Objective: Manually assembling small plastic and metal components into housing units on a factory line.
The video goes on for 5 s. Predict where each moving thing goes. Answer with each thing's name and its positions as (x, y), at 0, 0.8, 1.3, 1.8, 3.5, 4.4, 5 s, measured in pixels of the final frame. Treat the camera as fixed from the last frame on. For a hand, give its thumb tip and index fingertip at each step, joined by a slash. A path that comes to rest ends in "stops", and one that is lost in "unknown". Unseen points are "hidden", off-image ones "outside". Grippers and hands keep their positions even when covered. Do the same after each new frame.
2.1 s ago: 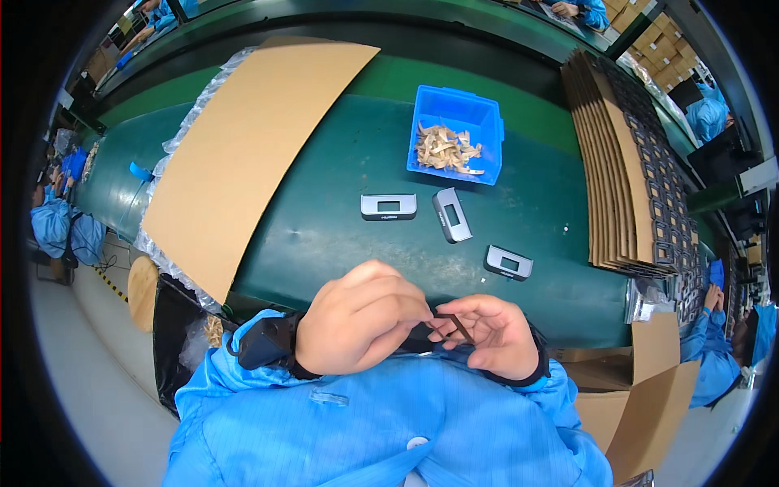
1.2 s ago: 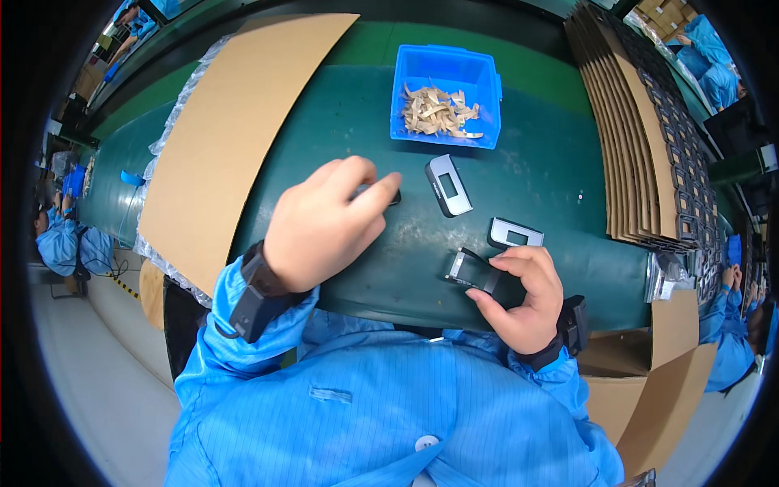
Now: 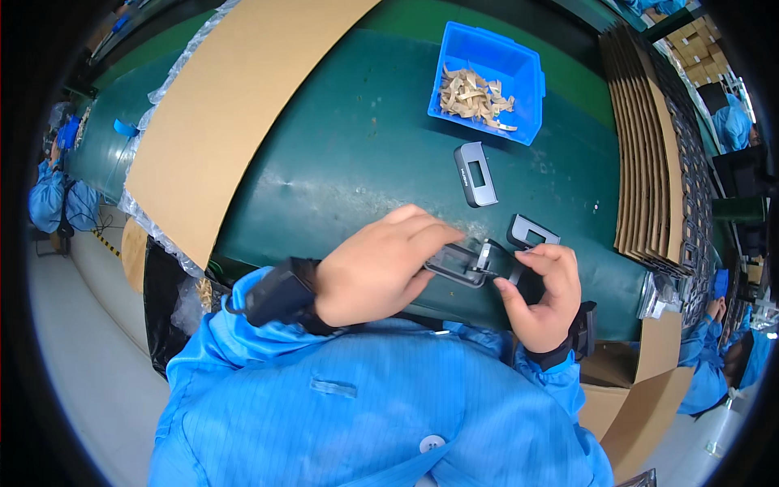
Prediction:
black plastic insert frame: (499, 262) (458, 268) (457, 267) (449, 267) (531, 123) (519, 129) (534, 130)
gray housing shell with window: (456, 263) (455, 266) (456, 266) (451, 265) (538, 119) (522, 121) (537, 127)
left hand: (428, 277)/(459, 226) (421, 288)/(445, 256) (419, 292)/(438, 270) (433, 234)/(431, 229) (516, 109)/(515, 97) (496, 110)/(497, 101) (483, 95)/(498, 71)
right hand: (498, 283)/(519, 257) (463, 292)/(481, 259) (469, 287)/(480, 249) (479, 260)/(488, 270) (545, 126)/(544, 113) (504, 173)/(525, 141) (571, 135)/(551, 121)

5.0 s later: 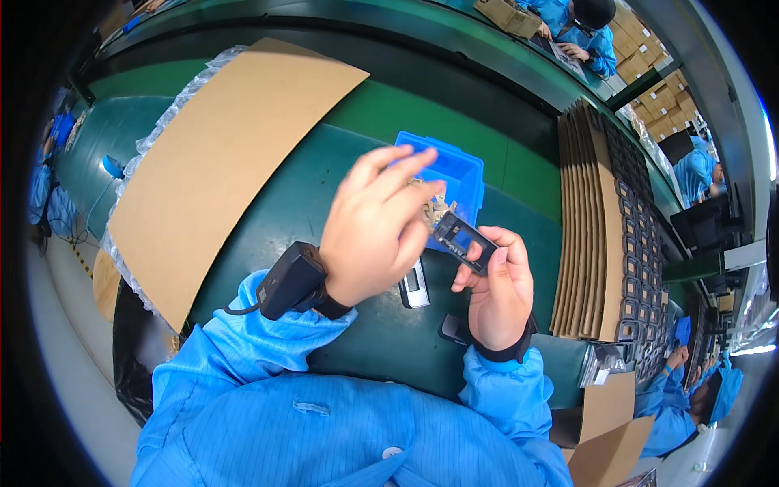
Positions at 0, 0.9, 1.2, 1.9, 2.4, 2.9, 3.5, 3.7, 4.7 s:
gray housing shell with window: (465, 241) (478, 279) (477, 276) (465, 265) (455, 243) (453, 246) (444, 227) (450, 229) (448, 240)
left hand: (419, 212)/(434, 190) (458, 289)/(472, 262) (454, 277)/(469, 260) (447, 258)/(444, 251) (444, 248)/(446, 231) (441, 232)/(453, 225) (433, 223)/(438, 209) (441, 243)/(448, 230) (433, 251)/(438, 243)
right hand: (498, 246)/(483, 230) (482, 287)/(486, 274) (483, 282)/(481, 270) (469, 262)/(462, 237) (452, 254)/(443, 241) (466, 247)/(462, 233) (440, 259)/(451, 228) (447, 256)/(456, 228) (449, 273)/(452, 243)

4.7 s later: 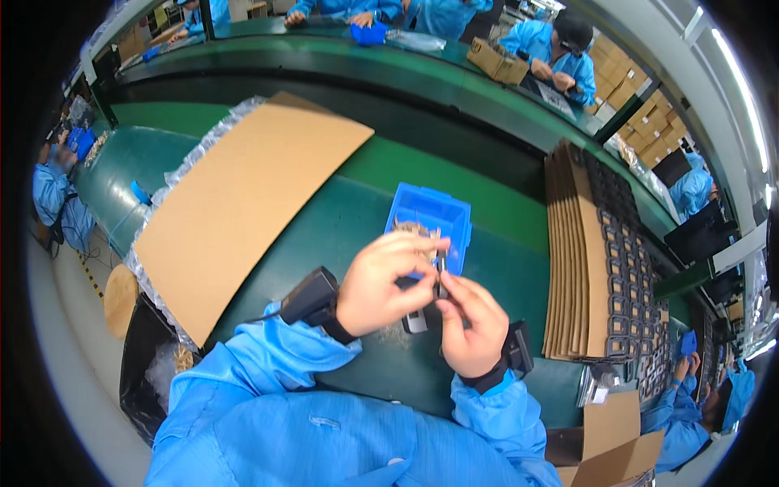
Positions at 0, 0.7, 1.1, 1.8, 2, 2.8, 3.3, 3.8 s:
black plastic insert frame: hidden (477, 274) hidden hidden hidden (445, 342) hidden hidden
gray housing shell with window: (441, 273) (478, 274) (449, 293) (449, 302) (445, 303) (445, 342) hidden hidden
left hand: (429, 282)/(432, 275) (399, 238)/(401, 233) (444, 295)/(456, 272) (443, 294)/(453, 283) (442, 293)/(452, 276) (443, 328)/(443, 326) (445, 315)/(458, 311) (450, 328)/(455, 329)
right hand: (443, 301)/(444, 274) (490, 277)/(486, 262) (461, 294)/(464, 285) (474, 291)/(470, 287) (475, 281)/(471, 287) (460, 362)/(461, 348) (650, 325)/(652, 323) (595, 196)/(603, 196)

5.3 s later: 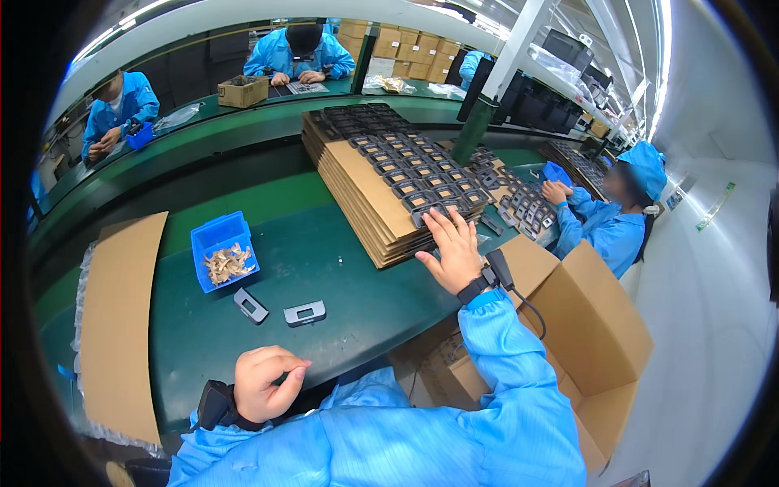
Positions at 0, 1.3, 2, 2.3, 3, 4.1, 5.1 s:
left hand: (301, 371)/(305, 368) (330, 376)/(332, 367) (417, 254)/(424, 225) (425, 254)/(425, 224) (431, 253)/(424, 213) outside (278, 335)/(275, 327)
right hand: (416, 256)/(426, 216) (432, 226)/(428, 216) (439, 236)/(440, 205) (450, 223)/(450, 202) (446, 218)/(449, 200) (345, 236)/(349, 224) (297, 256)/(295, 250)

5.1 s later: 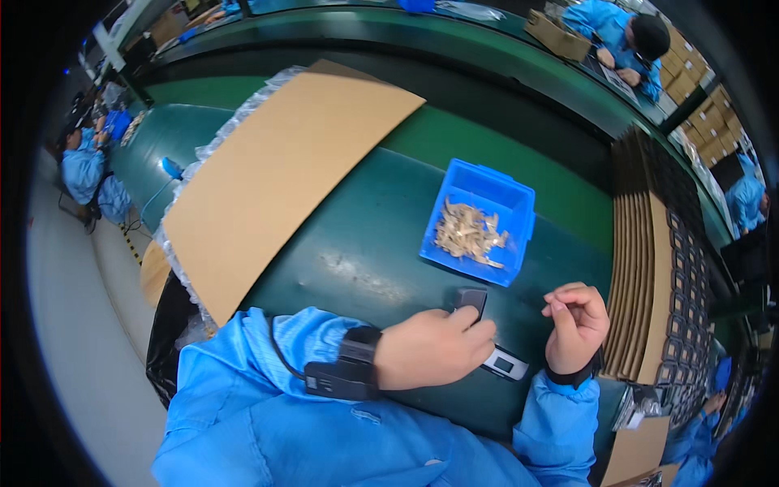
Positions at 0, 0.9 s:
gray housing shell with window: (470, 306) (476, 325)
left hand: (460, 355)/(465, 347) (458, 382)/(464, 382)
right hand: (554, 301)/(560, 299) (589, 392)/(608, 391)

